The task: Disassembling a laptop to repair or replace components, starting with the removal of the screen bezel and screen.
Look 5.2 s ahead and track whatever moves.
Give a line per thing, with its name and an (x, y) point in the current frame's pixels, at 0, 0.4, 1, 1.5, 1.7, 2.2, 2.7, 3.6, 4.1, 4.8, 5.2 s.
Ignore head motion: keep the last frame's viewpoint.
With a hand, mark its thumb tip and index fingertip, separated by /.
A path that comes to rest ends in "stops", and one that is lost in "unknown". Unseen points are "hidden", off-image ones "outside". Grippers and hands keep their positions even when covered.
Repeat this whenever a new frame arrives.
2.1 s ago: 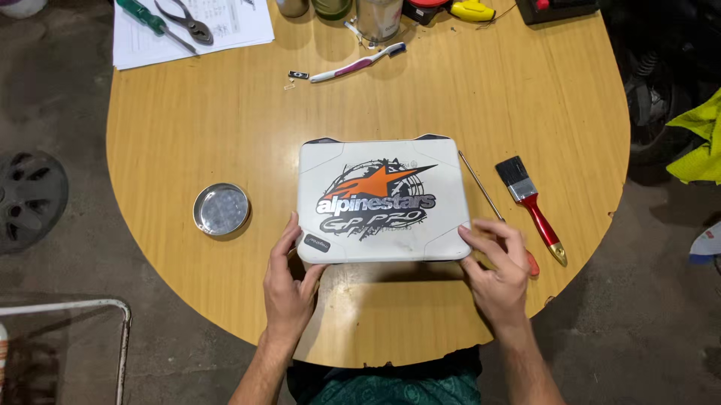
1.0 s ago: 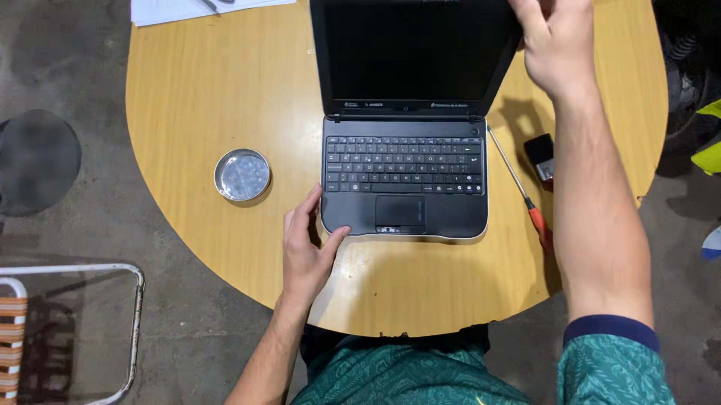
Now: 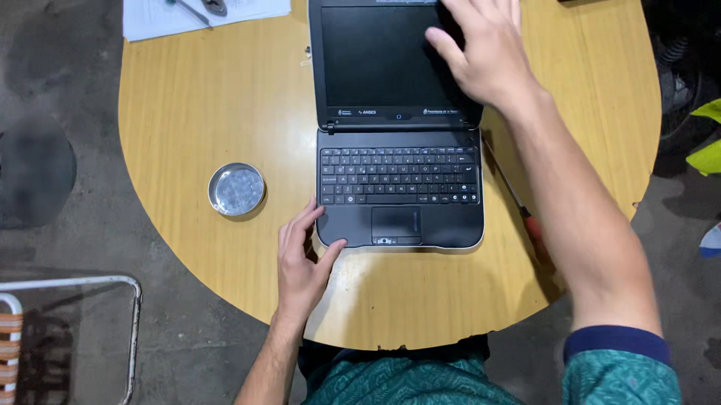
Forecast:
orange-handled screwdriver: (523, 210) (523, 210) (532, 215) (543, 211) (538, 215) (533, 214) (555, 207) (526, 169) (527, 169) (527, 173) (526, 160)
left hand: (344, 243)/(323, 210) (342, 238)/(321, 198) (355, 219)/(319, 169) (331, 202)/(311, 175) (332, 201)/(312, 178) (339, 201)/(322, 174) (409, 195)/(410, 176) (467, 208)/(473, 179) stops

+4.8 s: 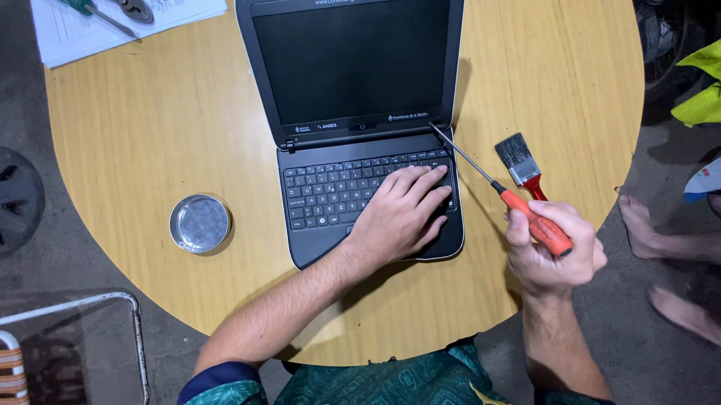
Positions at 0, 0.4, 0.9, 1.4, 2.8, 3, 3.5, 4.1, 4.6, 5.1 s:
orange-handled screwdriver: (501, 190) (498, 183) (504, 173) (498, 173) (467, 197) (466, 197) (469, 194) (475, 189) (510, 170) (547, 169)
left hand: (443, 219)/(446, 190) (443, 218)/(446, 190) (444, 217)/(448, 189) (441, 207)/(442, 162) (449, 150)/(450, 153) (449, 148)/(442, 156) (443, 142)/(444, 151) (443, 144)/(453, 145) (439, 141)/(438, 141) (395, 151)/(399, 142)
right hand: (516, 214)/(542, 208) (511, 198)/(539, 190) (513, 193)/(523, 172) (517, 182)/(532, 196) (439, 171)/(452, 176) (439, 173)/(458, 178) (448, 172)/(455, 164) (451, 169)/(450, 170) (483, 154)/(490, 156) (521, 156)/(532, 158)

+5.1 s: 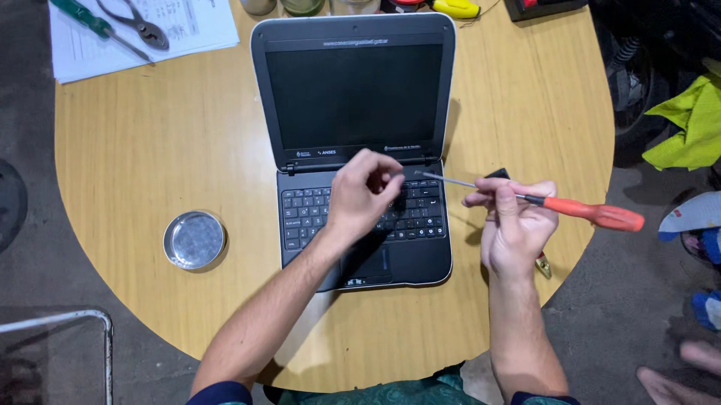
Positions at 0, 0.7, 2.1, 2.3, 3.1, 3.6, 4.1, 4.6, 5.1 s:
orange-handled screwdriver: (530, 199) (505, 203) (464, 209) (371, 266) (304, 242) (301, 240) (282, 233) (284, 233) (276, 241)
tiny screw: (419, 173) (390, 202) hidden hidden hidden hidden hidden hidden hidden
left hand: (391, 176)/(395, 169) (384, 207)/(386, 199) (228, 258)/(228, 258) (329, 294)/(323, 260) (305, 266)/(313, 247) (301, 261)/(311, 244) (296, 250)/(285, 248) (291, 247)/(270, 250) (281, 248)/(277, 250)
right hand: (507, 187)/(516, 189) (486, 197)/(495, 197) (450, 191)/(441, 184) (345, 238)/(338, 227) (286, 242)/(284, 224) (283, 237)/(280, 221) (276, 210)/(278, 201) (286, 206)/(285, 199) (283, 227)/(281, 213)

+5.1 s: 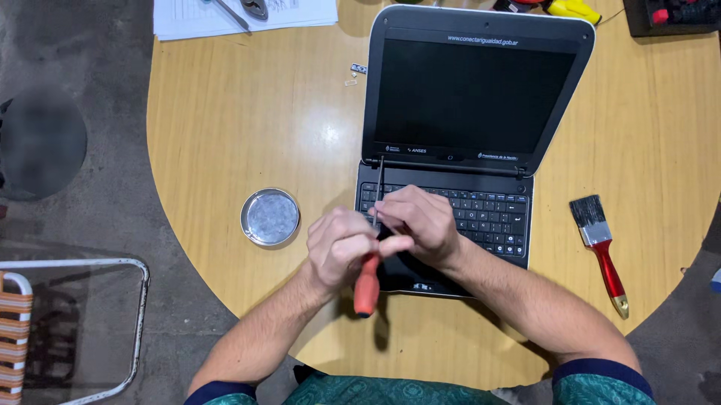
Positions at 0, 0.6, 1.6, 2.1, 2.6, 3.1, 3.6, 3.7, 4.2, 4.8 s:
orange-handled screwdriver: (374, 236) (393, 227) (389, 232) (388, 229) (387, 233) (387, 233) (387, 233) (384, 233) (399, 238) (415, 276)
left hand: (386, 246)/(377, 247) (384, 212)/(391, 207) (389, 211)/(385, 217) (382, 210)/(392, 210) (391, 215)/(392, 214) (384, 209)/(386, 213) (389, 217)/(398, 214) (384, 212)/(394, 214) (398, 234)/(389, 212) (306, 232)/(305, 232)
right hand: (380, 223)/(377, 208) (390, 203)/(385, 191) (384, 215)/(381, 197) (389, 211)/(371, 189) (384, 222)/(382, 202) (383, 213)/(378, 187) (387, 219)/(376, 195) (387, 220)/(375, 193) (385, 215)/(382, 203) (383, 266)/(364, 247)

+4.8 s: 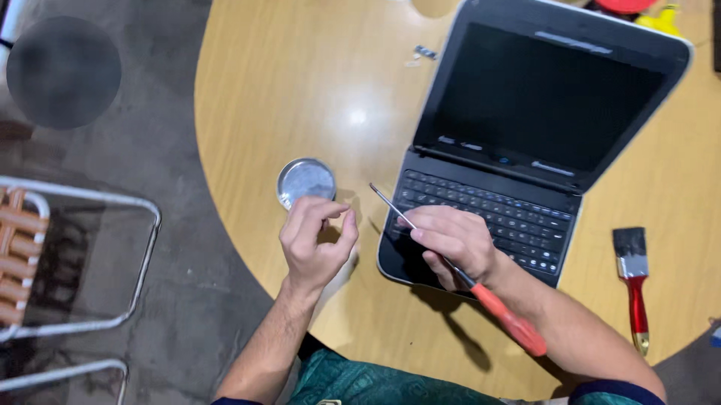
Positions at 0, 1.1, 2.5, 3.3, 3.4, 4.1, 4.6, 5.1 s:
orange-handled screwdriver: (462, 275) (394, 266) (395, 268) (713, 321) outside outside outside outside
tiny screw: (372, 186) (320, 203) hidden hidden hidden hidden hidden hidden
left hand: (349, 209)/(348, 209) (316, 203)/(318, 199) (304, 204)/(297, 196) (633, 312)/(658, 289) outside outside outside outside
right hand: (429, 258)/(412, 235) (370, 261)/(347, 239) (373, 261)/(349, 236) (671, 290)/(639, 241) outside/(689, 217) outside (668, 178)/(652, 170) (683, 171)/(673, 162)

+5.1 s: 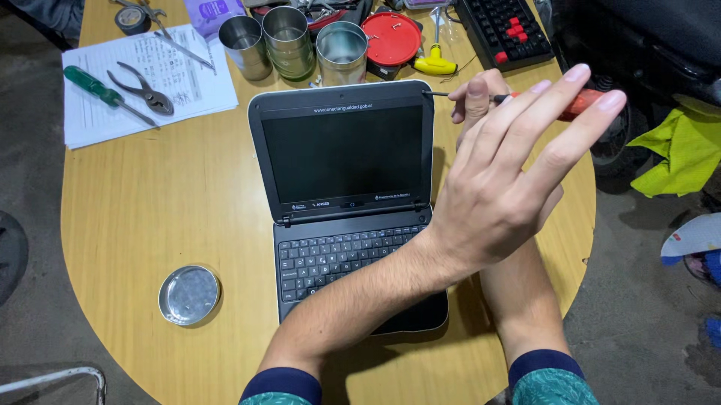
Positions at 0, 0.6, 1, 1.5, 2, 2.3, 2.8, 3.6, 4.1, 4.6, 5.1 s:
orange-handled screwdriver: (518, 99) (519, 91) (517, 92) (506, 104) (497, 111) (498, 111) (499, 116) (486, 118) (495, 113) (499, 114) (557, 88)
left hand: (558, 132)/(610, 104) (510, 101)/(540, 72) (529, 119)/(549, 72) (525, 108)/(536, 80) (501, 100)/(502, 91) (474, 104)/(475, 100) (473, 104)/(456, 103) (466, 107)/(449, 105) (459, 103)/(455, 103) (435, 99)/(448, 80) (389, 66)/(394, 47)
right hand: (483, 162)/(477, 158) (477, 145)/(472, 137) (467, 96)/(459, 78) (512, 100)/(505, 78) (544, 121)/(595, 119) (556, 124)/(574, 126) (457, 109)/(486, 100) (458, 105)/(473, 107) (459, 108)/(469, 99) (470, 106)/(490, 98) (512, 88)/(531, 80)

